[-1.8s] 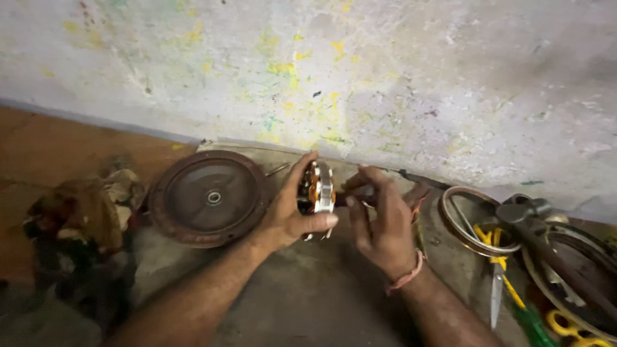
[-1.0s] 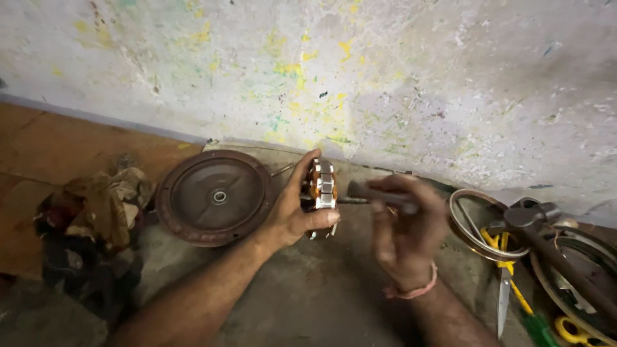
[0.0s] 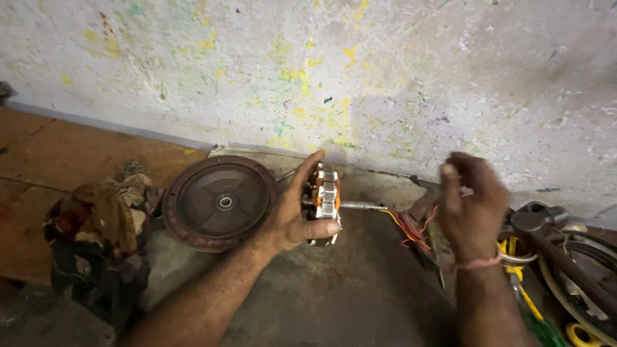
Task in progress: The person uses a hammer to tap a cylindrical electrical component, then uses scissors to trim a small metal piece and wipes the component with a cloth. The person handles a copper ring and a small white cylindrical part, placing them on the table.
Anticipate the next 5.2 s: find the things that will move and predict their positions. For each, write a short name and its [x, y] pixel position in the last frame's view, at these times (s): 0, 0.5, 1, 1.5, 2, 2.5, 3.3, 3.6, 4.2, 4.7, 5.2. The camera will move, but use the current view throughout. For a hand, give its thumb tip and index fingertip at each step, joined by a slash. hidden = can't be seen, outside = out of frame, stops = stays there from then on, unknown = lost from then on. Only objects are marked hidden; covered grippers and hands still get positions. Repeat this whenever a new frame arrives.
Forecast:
copper-wound fan stator with shaft and wires: [326, 200] [325, 199] [335, 205] [314, 188] [318, 196] [326, 202] [325, 197] stops
red and silver squeeze tube: [424, 256] [424, 256] [424, 256] [424, 256] [424, 207] [385, 188] [367, 200] [362, 205] [373, 201] [356, 201] [364, 201]
left hand: [335, 230]/[319, 151] [328, 206]/[308, 157] [332, 232]/[326, 164] [316, 195]/[304, 155] [326, 200]/[312, 160] [328, 200]/[316, 168] [327, 201]/[311, 164] [329, 201]/[326, 174] [327, 199]/[321, 167] [329, 199]/[323, 167] [323, 196]/[322, 169]
right hand: [440, 170]/[443, 161] [351, 216]/[348, 194] [356, 214]/[360, 207] [427, 207]/[439, 202] [421, 219]/[424, 214] [388, 195]/[423, 151] [365, 206]/[391, 188] [362, 207]/[384, 191] [370, 205]/[395, 188] [361, 211]/[369, 189] [355, 205]/[371, 189]

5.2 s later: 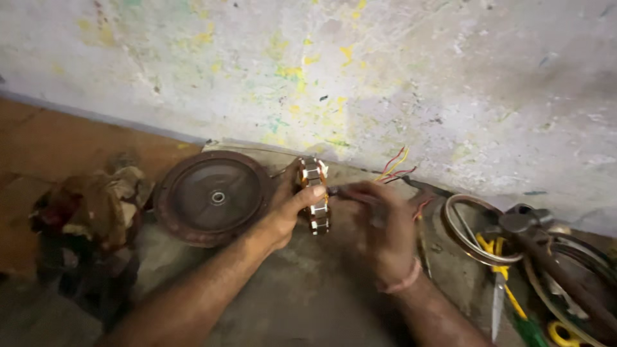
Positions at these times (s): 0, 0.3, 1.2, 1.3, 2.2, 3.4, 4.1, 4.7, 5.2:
red and silver squeeze tube: [359, 195] [353, 197] [352, 193] [375, 193] [416, 177] [413, 241] [416, 207] [382, 213] [394, 182]
left hand: [318, 190]/[316, 164] [321, 191]/[318, 165] [322, 191]/[309, 155] [321, 193]/[311, 153] [323, 203]/[305, 150] [327, 210]/[317, 155] [315, 196]/[315, 160] [313, 189]/[309, 158] [326, 204]/[310, 157]
right hand: [349, 200]/[366, 184] [349, 200]/[362, 185] [353, 197]/[368, 180] [362, 195]/[387, 182] [417, 179]/[432, 167] [397, 186]/[413, 165] [410, 217]/[416, 218] [370, 232]/[371, 218] [385, 187]/[425, 148]

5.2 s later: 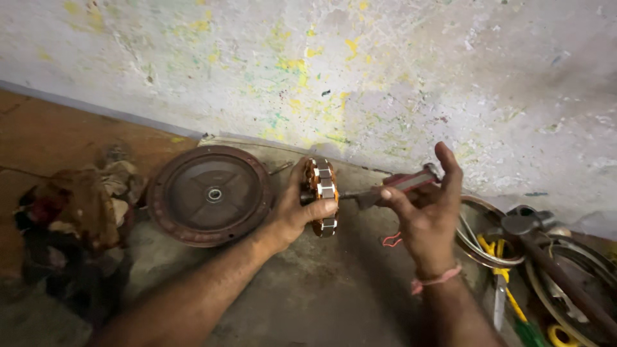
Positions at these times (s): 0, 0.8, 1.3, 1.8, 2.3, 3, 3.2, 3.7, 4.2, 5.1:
red and silver squeeze tube: [400, 186] [394, 189] [357, 198] [377, 198] [383, 197] [367, 193] [387, 197] [382, 194] [365, 191] [373, 197]
left hand: [328, 206]/[312, 158] [327, 206]/[311, 157] [324, 208]/[304, 153] [323, 204]/[303, 153] [321, 201]/[301, 151] [328, 206]/[303, 150] [327, 207]/[302, 151] [326, 204]/[300, 149] [330, 208]/[310, 151] [328, 208]/[306, 149]
right hand: [389, 190]/[431, 151] [367, 197]/[430, 154] [350, 206]/[370, 183] [361, 201]/[387, 178] [371, 198]/[406, 184] [360, 197]/[387, 171] [370, 196]/[394, 179] [368, 190]/[402, 171] [361, 197]/[388, 174] [363, 194]/[394, 170]

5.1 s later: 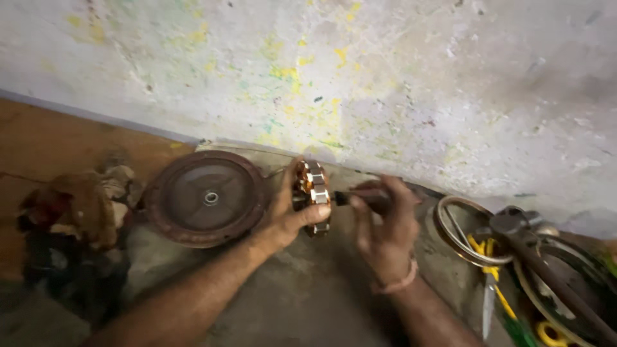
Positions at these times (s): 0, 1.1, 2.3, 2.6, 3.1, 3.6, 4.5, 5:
copper-wound fan stator with shaft and wires: [315, 196] [319, 197] [315, 190] [316, 187] [328, 187] [348, 202] [344, 210] [351, 209]
red and silver squeeze tube: [366, 197] [358, 194] [411, 206] [411, 216] [430, 248] stops
copper-coloured metal ring: [474, 230] [474, 230] [474, 230] [474, 230] [474, 230] [474, 230] [474, 230] [500, 232]
left hand: [327, 210]/[306, 154] [327, 212]/[303, 156] [322, 216]/[293, 150] [322, 220]/[294, 149] [328, 230]/[294, 149] [349, 254]/[306, 152] [338, 249]/[325, 161] [338, 248]/[328, 166]
right hand: [360, 196]/[388, 173] [357, 195]/[380, 174] [401, 210]/[407, 203] [400, 216]/[407, 215] [360, 201]/[351, 204] [383, 184]/[370, 192] [346, 185]/[361, 190] [436, 200]/[453, 202]

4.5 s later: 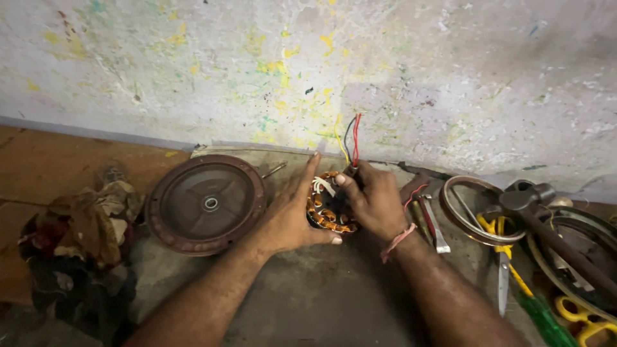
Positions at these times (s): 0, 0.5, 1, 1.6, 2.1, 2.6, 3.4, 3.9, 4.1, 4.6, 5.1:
copper-wound fan stator with shaft and wires: [332, 203] [339, 201] [345, 204] [343, 207] [343, 207] [343, 207] [361, 183] [372, 189] stops
copper-coloured metal ring: [482, 210] [503, 208] [486, 195] [484, 171] [415, 195] [282, 206] [282, 246] stops
small dark sandpaper piece: [415, 187] [415, 187] [415, 187] [415, 187] [415, 187] [415, 187] [413, 191] [412, 193] [410, 193] [412, 197] [462, 171]
left hand: [336, 241]/[313, 152] [335, 240]/[316, 157] [340, 227]/[318, 156] [331, 207]/[314, 160] [321, 249]/[309, 179] [250, 209]/[251, 196] [303, 222]/[289, 211] [316, 205]/[293, 200] [318, 207]/[288, 203] [318, 209]/[293, 196] [319, 214]/[307, 193]
right hand: [337, 175]/[354, 179] [434, 180]/[453, 180] [466, 177]/[482, 166] [523, 150]/[532, 155] [512, 181]/[461, 182] [403, 168]/[404, 163] [362, 158]/[378, 159] [413, 176]/[424, 164] [407, 190]/[415, 177] [408, 194]/[420, 186] [478, 163]/[484, 150]

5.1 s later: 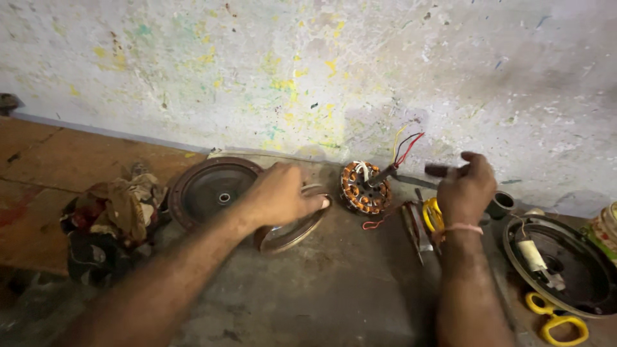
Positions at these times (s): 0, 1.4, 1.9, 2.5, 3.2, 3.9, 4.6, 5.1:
copper-coloured metal ring: [294, 220] [312, 194] [313, 195] [310, 194] [312, 191] [309, 194] [308, 193] [307, 183]
small dark sandpaper piece: [440, 171] [325, 202] [305, 222] [328, 200] [294, 211] [329, 203] [290, 214] [346, 237]
left hand: [322, 203]/[312, 187] [342, 168]/[324, 160] [340, 166]/[321, 160] [338, 166]/[323, 162] [339, 170]/[324, 163] [338, 172]/[324, 165] [337, 173]/[323, 171] [333, 144]/[309, 157]
right hand: [457, 169]/[462, 158] [329, 220]/[318, 207] [308, 227]/[298, 214] [326, 221]/[328, 219] [296, 214]/[290, 215] [324, 223]/[328, 225] [296, 214]/[285, 210] [349, 242]/[342, 234]

